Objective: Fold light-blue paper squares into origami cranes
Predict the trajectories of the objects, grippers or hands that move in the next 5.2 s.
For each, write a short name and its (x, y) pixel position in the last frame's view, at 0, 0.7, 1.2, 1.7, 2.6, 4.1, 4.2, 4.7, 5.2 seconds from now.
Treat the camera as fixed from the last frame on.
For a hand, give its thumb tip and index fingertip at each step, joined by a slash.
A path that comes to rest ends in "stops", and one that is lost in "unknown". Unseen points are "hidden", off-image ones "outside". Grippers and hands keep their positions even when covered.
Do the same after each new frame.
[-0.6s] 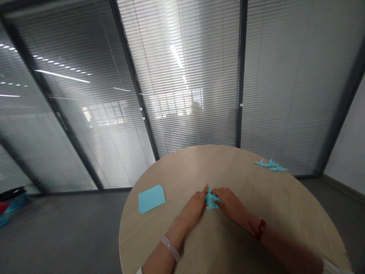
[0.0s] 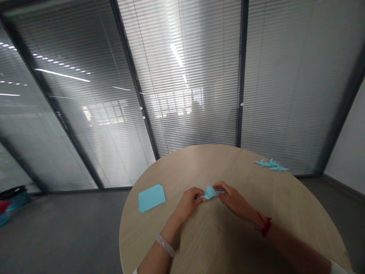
partly folded light-blue origami paper: (210, 193) (211, 190) (210, 191) (210, 194) (201, 190) (210, 185) (211, 186) (210, 185) (211, 189)
left hand: (205, 199)/(206, 197) (211, 195)/(212, 187) (210, 192)/(215, 188) (211, 190)/(213, 185) (194, 180)/(193, 181) (198, 183)/(200, 180) (198, 183)/(200, 181) (199, 183)/(199, 184) (204, 188)/(202, 184)
right hand: (218, 194)/(212, 189) (212, 194)/(211, 189) (213, 192)/(209, 189) (212, 192)/(208, 188) (212, 194)/(211, 185) (225, 182)/(222, 180) (225, 182)/(223, 180) (222, 183)/(221, 181) (219, 186)/(220, 183)

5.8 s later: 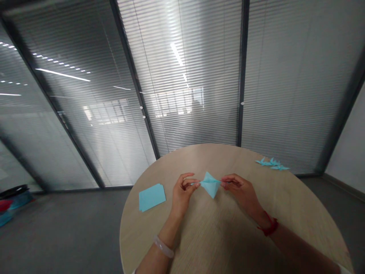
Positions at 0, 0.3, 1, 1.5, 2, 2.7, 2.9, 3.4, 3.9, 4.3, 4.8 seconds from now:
left hand: (199, 183)/(193, 175) (197, 182)/(189, 171) (193, 180)/(193, 176) (193, 180)/(192, 177) (193, 181)/(193, 178) (191, 179)/(193, 180) (191, 178)/(192, 180) (193, 178)/(191, 176) (204, 187)/(198, 180) (204, 190)/(201, 185) (198, 183)/(198, 179)
right hand: (222, 182)/(223, 181) (224, 180)/(225, 178) (225, 179)/(224, 178) (225, 181)/(224, 177) (225, 180)/(225, 177) (224, 179)/(225, 179) (224, 179)/(225, 180) (218, 186)/(221, 186) (215, 190)/(219, 189) (217, 188)/(220, 187) (219, 187)/(221, 183)

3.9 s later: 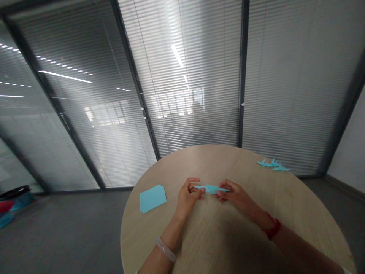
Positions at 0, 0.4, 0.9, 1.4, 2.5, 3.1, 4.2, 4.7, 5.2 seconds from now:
left hand: (206, 189)/(200, 182) (206, 191)/(203, 187) (200, 185)/(199, 181) (203, 186)/(198, 177) (200, 185)/(200, 174) (201, 187)/(201, 182) stops
right hand: (217, 192)/(221, 191) (219, 190)/(221, 189) (221, 189)/(223, 184) (218, 191)/(219, 186) (221, 193)/(217, 191) (221, 191)/(218, 183) (226, 184)/(223, 185) stops

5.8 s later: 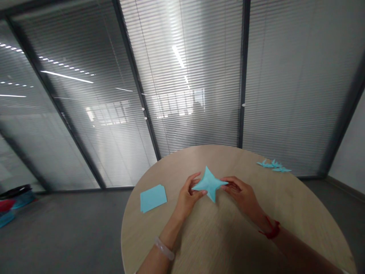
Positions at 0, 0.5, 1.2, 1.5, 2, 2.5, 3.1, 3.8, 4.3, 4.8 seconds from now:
left hand: (207, 192)/(200, 174) (208, 192)/(202, 173) (206, 191)/(203, 174) (206, 191)/(202, 176) (199, 187)/(198, 180) (198, 187)/(198, 182) (197, 185)/(196, 181) (195, 184)/(196, 182) (194, 183)/(196, 183) (203, 189)/(201, 183)

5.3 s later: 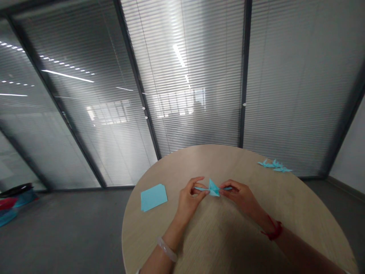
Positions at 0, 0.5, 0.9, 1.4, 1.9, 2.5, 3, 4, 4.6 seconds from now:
left hand: (209, 192)/(204, 179) (203, 187)/(200, 175) (198, 184)/(196, 170) (208, 188)/(203, 182) (212, 201)/(207, 179) (207, 190)/(198, 176) (212, 194)/(205, 179) (205, 187)/(202, 175) (210, 191)/(211, 186)
right hand: (219, 190)/(220, 190) (221, 189)/(221, 186) (226, 184)/(221, 181) (219, 189)/(216, 182) (223, 193)/(218, 190) (217, 204)/(212, 188) (220, 187)/(219, 185) stops

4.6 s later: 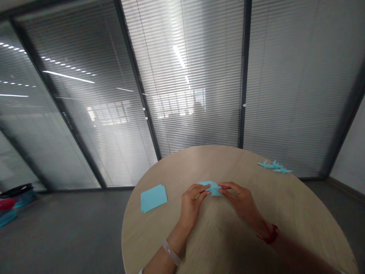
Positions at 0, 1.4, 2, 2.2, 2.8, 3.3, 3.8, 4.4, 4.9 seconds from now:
left hand: (210, 191)/(211, 187) (207, 188)/(207, 178) (210, 190)/(211, 187) (210, 190)/(211, 187) (212, 194)/(213, 188) (211, 193)/(213, 192) (215, 194)/(216, 191) (211, 191)/(209, 182) (208, 190)/(211, 187)

